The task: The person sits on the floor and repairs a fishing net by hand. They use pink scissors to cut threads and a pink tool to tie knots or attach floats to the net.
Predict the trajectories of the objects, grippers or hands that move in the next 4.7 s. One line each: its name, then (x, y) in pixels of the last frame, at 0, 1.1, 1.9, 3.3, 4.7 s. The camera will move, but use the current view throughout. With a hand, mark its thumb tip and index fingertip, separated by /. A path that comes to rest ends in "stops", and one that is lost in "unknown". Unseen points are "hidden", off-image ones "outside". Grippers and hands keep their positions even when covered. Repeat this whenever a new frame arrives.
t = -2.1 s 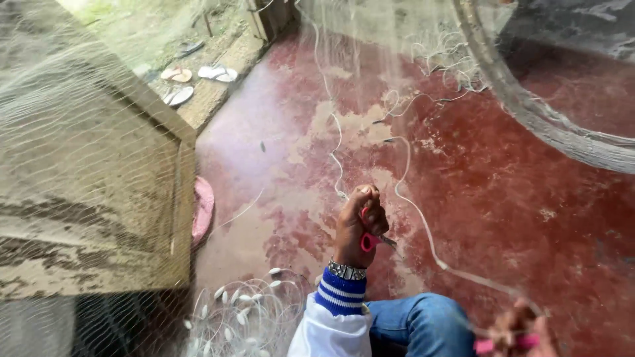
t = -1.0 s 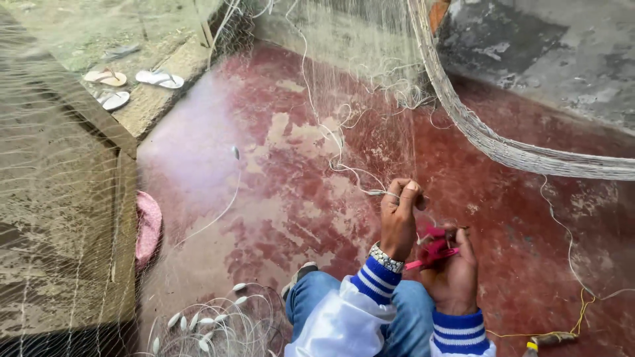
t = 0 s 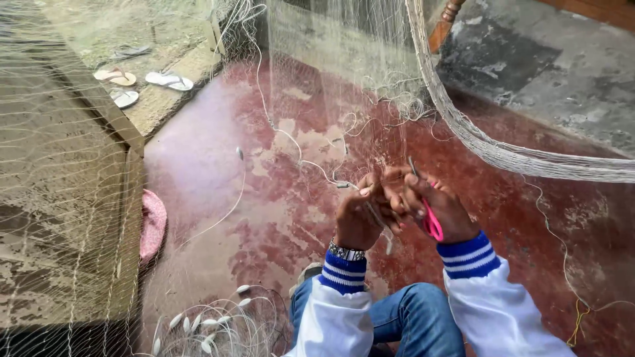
pink-handled scissors: (427, 205) (441, 262) (430, 253) (404, 226) (393, 198)
pink netting needle: hidden (455, 258) hidden hidden (435, 212)
white fishing net with weighted cord: (357, 129) (347, 130) (354, 140) (340, 139) (340, 141)
left hand: (364, 190)/(370, 195) (327, 180)/(335, 174) (348, 186)/(357, 195) (366, 180)/(347, 186) (331, 181)/(350, 185)
right hand: (412, 177)/(390, 174) (433, 245)/(425, 244) (420, 219)/(410, 243) (395, 215)/(390, 213) (396, 203)/(396, 195)

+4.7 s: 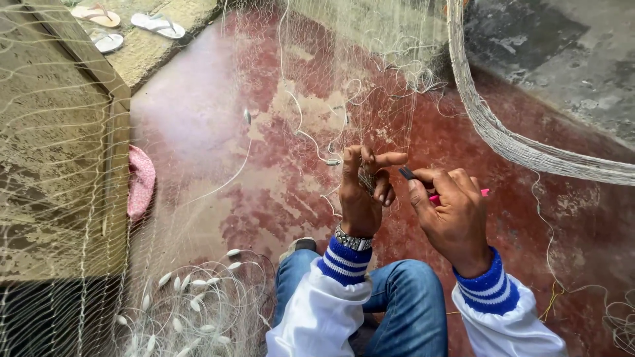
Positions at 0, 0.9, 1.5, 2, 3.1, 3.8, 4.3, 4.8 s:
pink-handled scissors: (411, 177) (408, 176) (419, 176) (423, 177) (418, 174) (426, 243) (418, 335) (427, 341)
pink netting needle: (456, 196) (451, 195) (453, 195) (454, 196) (452, 196) (440, 242) (447, 252) (453, 264)
white fishing net with weighted cord: (357, 107) (352, 106) (359, 111) (364, 112) (363, 112) (342, 106) (316, 125) (335, 137)
left hand: (343, 151)/(363, 158) (359, 155)/(352, 153) (396, 170)/(384, 164) (396, 169)/(387, 163) (397, 169)/(389, 163) (352, 158)/(349, 151) (301, 164)/(295, 154) (321, 175)/(310, 166)
right hand: (413, 183)/(415, 174) (410, 183)/(411, 179) (421, 181)/(420, 175) (424, 180)/(425, 175) (420, 180)/(422, 174) (420, 231)/(418, 220) (411, 335)/(415, 331) (417, 324)/(433, 311)

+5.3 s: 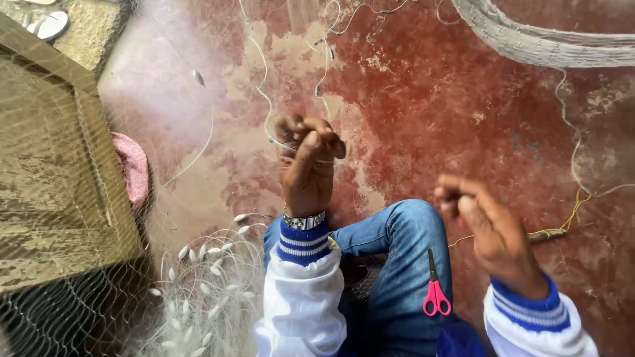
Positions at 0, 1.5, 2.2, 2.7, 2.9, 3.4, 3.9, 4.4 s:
pink netting needle: (460, 220) (388, 167) (386, 165) (385, 164) (428, 159) (473, 160) (433, 163) (394, 165)
left hand: (314, 137)/(297, 125) (353, 145)/(326, 131) (364, 147)/(336, 134) (348, 140)/(322, 132) (348, 140)/(320, 130) (346, 141)/(318, 126) (354, 148)/(326, 133) (355, 144)/(328, 140)
right hand: (462, 202)/(444, 180) (381, 170)/(360, 118) (376, 159)/(352, 109) (377, 168)/(368, 134) (427, 153)/(415, 145) (492, 148)/(483, 141) (365, 162)/(369, 133) (364, 154)/(362, 138)

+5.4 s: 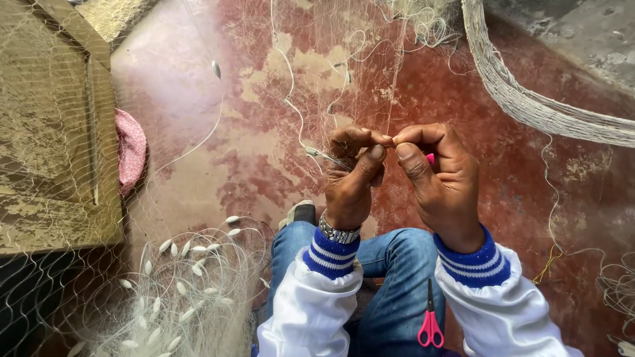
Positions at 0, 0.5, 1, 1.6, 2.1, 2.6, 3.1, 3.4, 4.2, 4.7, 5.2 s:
pink netting needle: (431, 160) (435, 157) (428, 157) (429, 159) (420, 159) (405, 145) (422, 172) (411, 155) (463, 274) (517, 210) (491, 146)
white fishing net with weighted cord: (351, 91) (339, 87) (345, 89) (345, 89) (344, 90) (346, 90) (347, 89) (347, 89) (348, 88) (345, 88) (360, 95)
left hand: (377, 148)/(364, 135) (340, 129)/(336, 125) (369, 143)/(352, 140) (376, 146)/(356, 139) (372, 143)/(351, 137) (379, 147)/(357, 143) (382, 151)/(359, 145) (377, 149)/(355, 143) (382, 148)/(359, 146) (365, 143)/(346, 137) (413, 178)/(392, 151)
right hand: (401, 148)/(400, 146) (404, 152)/(404, 150) (398, 145)/(397, 144) (399, 142)/(400, 141) (413, 145)/(419, 139) (399, 146)/(403, 131) (433, 187)/(438, 168) (412, 168)/(406, 157) (444, 275)/(426, 253) (511, 218)/(519, 197) (520, 133)/(507, 129)

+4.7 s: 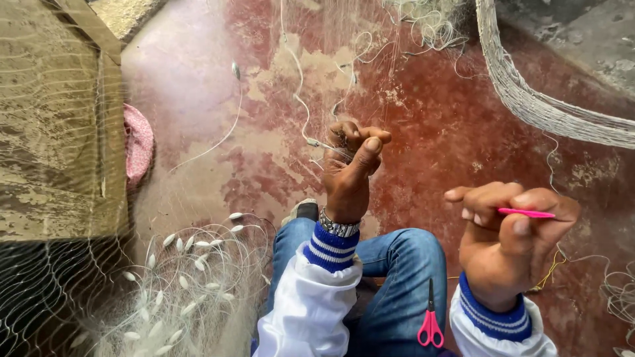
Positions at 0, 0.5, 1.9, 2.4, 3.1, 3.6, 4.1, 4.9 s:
pink netting needle: (525, 213) (499, 148) (443, 162) (448, 150) (436, 149) (433, 152) (433, 147) (400, 145)
white fishing net with weighted cord: (352, 89) (367, 96) (363, 93) (352, 92) (351, 92) (356, 92) (355, 93) (360, 95)
left hand: (372, 144)/(353, 138) (419, 180)/(398, 153) (400, 158)/(380, 144) (366, 139)/(356, 135) (367, 139)/(354, 133) (376, 147)/(358, 136) (377, 146)/(359, 137) (384, 151)/(367, 146)
right hand: (519, 221)/(527, 200) (529, 136)/(515, 132) (417, 159)/(418, 157) (417, 148)/(413, 148) (405, 147)/(404, 145) (406, 145)/(406, 144) (413, 149)/(412, 135) (391, 149)/(400, 119)

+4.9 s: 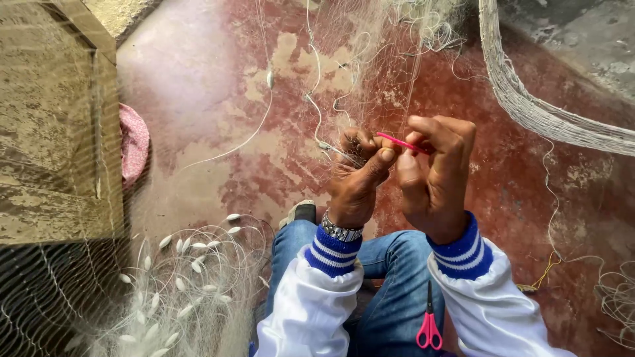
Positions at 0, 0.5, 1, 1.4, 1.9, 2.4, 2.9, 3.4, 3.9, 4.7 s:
pink netting needle: (404, 144) (436, 198) (407, 157) (455, 202) (485, 210) (489, 209) (416, 153) (382, 147) (506, 225) (371, 255)
white fishing net with weighted cord: (364, 93) (364, 93) (368, 94) (363, 93) (364, 93) (367, 97) (359, 93) (364, 95) (364, 92) (403, 68)
left hand: (387, 150)/(369, 144) (388, 154)/(366, 145) (390, 157)/(368, 148) (391, 154)/(370, 148) (399, 162)/(374, 154) (413, 166)/(390, 150) (375, 143)/(359, 140) (379, 146)/(368, 145) (373, 144)/(363, 143) (380, 152)/(358, 146)
right hand: (396, 148)/(405, 117) (435, 209)/(430, 193) (409, 168)/(409, 153) (458, 223)/(447, 201) (488, 223)/(470, 203) (487, 219)/(478, 197) (417, 154)/(417, 144) (386, 152)/(382, 130) (493, 228)/(494, 221) (365, 266)/(355, 254)

